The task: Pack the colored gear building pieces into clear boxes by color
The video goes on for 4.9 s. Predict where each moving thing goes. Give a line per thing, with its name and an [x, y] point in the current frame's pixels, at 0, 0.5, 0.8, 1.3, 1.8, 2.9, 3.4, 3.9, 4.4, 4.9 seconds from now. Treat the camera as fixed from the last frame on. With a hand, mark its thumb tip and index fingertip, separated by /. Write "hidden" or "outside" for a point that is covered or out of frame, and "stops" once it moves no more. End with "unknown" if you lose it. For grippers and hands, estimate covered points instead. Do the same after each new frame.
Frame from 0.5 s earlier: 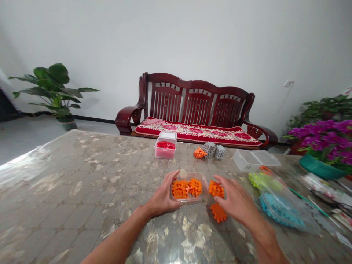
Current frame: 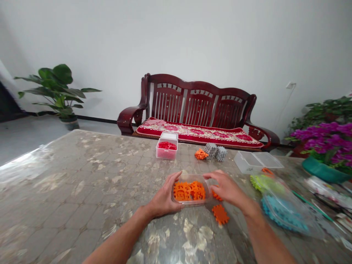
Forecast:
orange square gear piece: [217, 195] [218, 192] [221, 187] [195, 187] hidden hidden hidden hidden hidden hidden
orange square gear piece: hidden hidden hidden hidden [218, 192] [196, 188] hidden hidden hidden hidden
orange ring gear piece: hidden hidden hidden hidden hidden hidden [217, 192] [217, 189] [204, 187] hidden
right hand: [214, 187]/[202, 178] [225, 199]/[218, 183] [226, 192]/[221, 178] [208, 184]/[201, 172] [223, 200]/[217, 183] [204, 181]/[198, 170] [219, 197]/[215, 181] [222, 194]/[218, 180] [210, 194]/[199, 178] [204, 190]/[195, 187]

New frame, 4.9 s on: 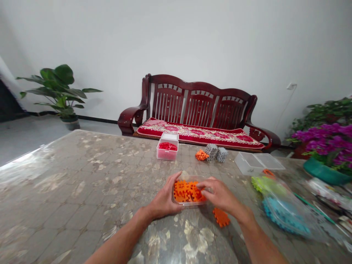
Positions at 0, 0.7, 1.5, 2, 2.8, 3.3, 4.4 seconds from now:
clear plastic box of orange pieces: [190, 192] [179, 176] [179, 177] [179, 177] [190, 191] [190, 190] [185, 191]
stack of orange gear pieces: [202, 155] [201, 155] [197, 154] [198, 166] [230, 194] stops
orange gear piece: hidden hidden hidden hidden [242, 219] [249, 223] [190, 193]
left hand: [185, 206]/[182, 173] [175, 186]/[167, 164] [174, 186]/[166, 165] [177, 187]/[169, 165] [179, 204]/[181, 174] [180, 204]/[180, 174] [183, 206]/[182, 173]
right hand: [205, 192]/[195, 188] [204, 161]/[205, 151] [200, 160]/[197, 157] [198, 173]/[198, 167] [236, 209]/[226, 185] [254, 227]/[242, 204] [192, 195]/[188, 193]

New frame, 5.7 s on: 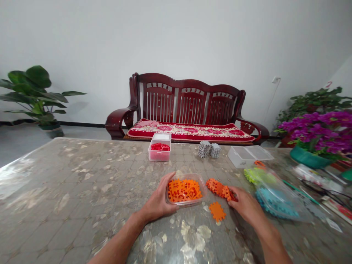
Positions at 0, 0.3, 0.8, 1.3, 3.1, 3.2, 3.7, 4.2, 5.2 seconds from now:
orange square gear piece: [228, 194] [225, 189] [194, 180] [189, 186] hidden hidden hidden hidden hidden
orange square gear piece: hidden hidden hidden hidden [228, 190] [221, 184] [179, 187] [176, 188] hidden
right hand: [232, 202]/[226, 188] [227, 196]/[222, 186] [202, 186]/[193, 175] [197, 185]/[188, 182] [228, 194]/[225, 182] [222, 191]/[219, 177] [186, 189]/[175, 182] [225, 194]/[219, 177] [216, 190]/[213, 181]

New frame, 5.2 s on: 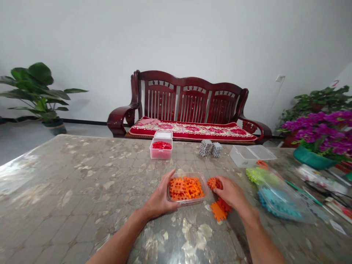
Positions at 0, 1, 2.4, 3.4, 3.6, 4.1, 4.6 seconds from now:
clear plastic box of orange pieces: [188, 188] [180, 189] [187, 188] stops
orange window gear piece: [218, 184] [177, 188] stops
orange square gear piece: hidden [213, 184] [201, 181] [191, 183] [191, 184] hidden hidden
right hand: [218, 189]/[214, 180] [184, 191]/[175, 187] [209, 188]/[196, 176] [199, 187]/[191, 187] [201, 184]/[192, 182] [219, 185]/[215, 177] [218, 187]/[214, 174]

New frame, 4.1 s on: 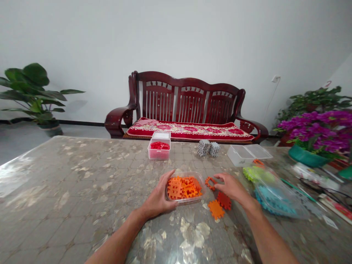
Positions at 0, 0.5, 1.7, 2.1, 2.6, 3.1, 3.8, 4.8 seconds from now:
clear plastic box of orange pieces: [185, 188] [184, 188] [191, 193] stops
orange ring gear piece: [211, 183] [211, 181] [209, 180] [205, 178] [189, 179] [190, 179] [191, 183] [191, 181]
left hand: [178, 202]/[174, 171] [178, 202]/[174, 172] [191, 181]/[192, 186] [186, 171]/[189, 171] [181, 175]/[186, 173] stops
right hand: [217, 185]/[212, 177] [216, 186]/[212, 174] [213, 188]/[209, 175] [210, 186]/[204, 173] [200, 186]/[192, 185] [200, 184]/[192, 184] [199, 186]/[198, 187] [196, 183]/[195, 183]

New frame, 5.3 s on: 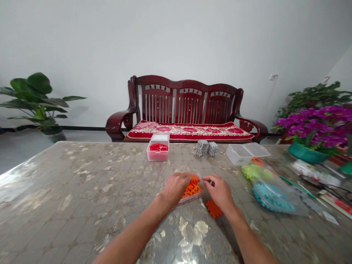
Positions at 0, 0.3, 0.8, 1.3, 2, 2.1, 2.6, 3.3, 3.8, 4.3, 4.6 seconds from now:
clear plastic box of orange pieces: [189, 188] [189, 188] [184, 187] [188, 186] [191, 185] [190, 185] [185, 186] [179, 189] [175, 188] [176, 188] [183, 185]
solid orange square gear tile: [224, 202] [224, 202] [224, 202] [224, 202] [223, 199] [223, 198] [208, 184] [180, 180] [175, 179] [175, 176] hidden
left hand: [188, 182]/[192, 183] [189, 181]/[194, 182] [181, 200]/[176, 172] [181, 204]/[182, 175] [183, 206]/[184, 177] [182, 206]/[184, 174] [179, 204]/[175, 171] [182, 203]/[174, 172] [183, 198]/[175, 173] [182, 197]/[181, 179] [180, 197]/[178, 175]
right hand: [204, 181]/[200, 181] [198, 180]/[195, 179] [196, 181]/[193, 182] [216, 183]/[212, 183] [227, 206]/[221, 188] [227, 208]/[220, 190] [217, 191]/[210, 176] [189, 181]/[184, 180] [186, 182]/[183, 185] [187, 180]/[183, 182] [212, 196]/[210, 187]

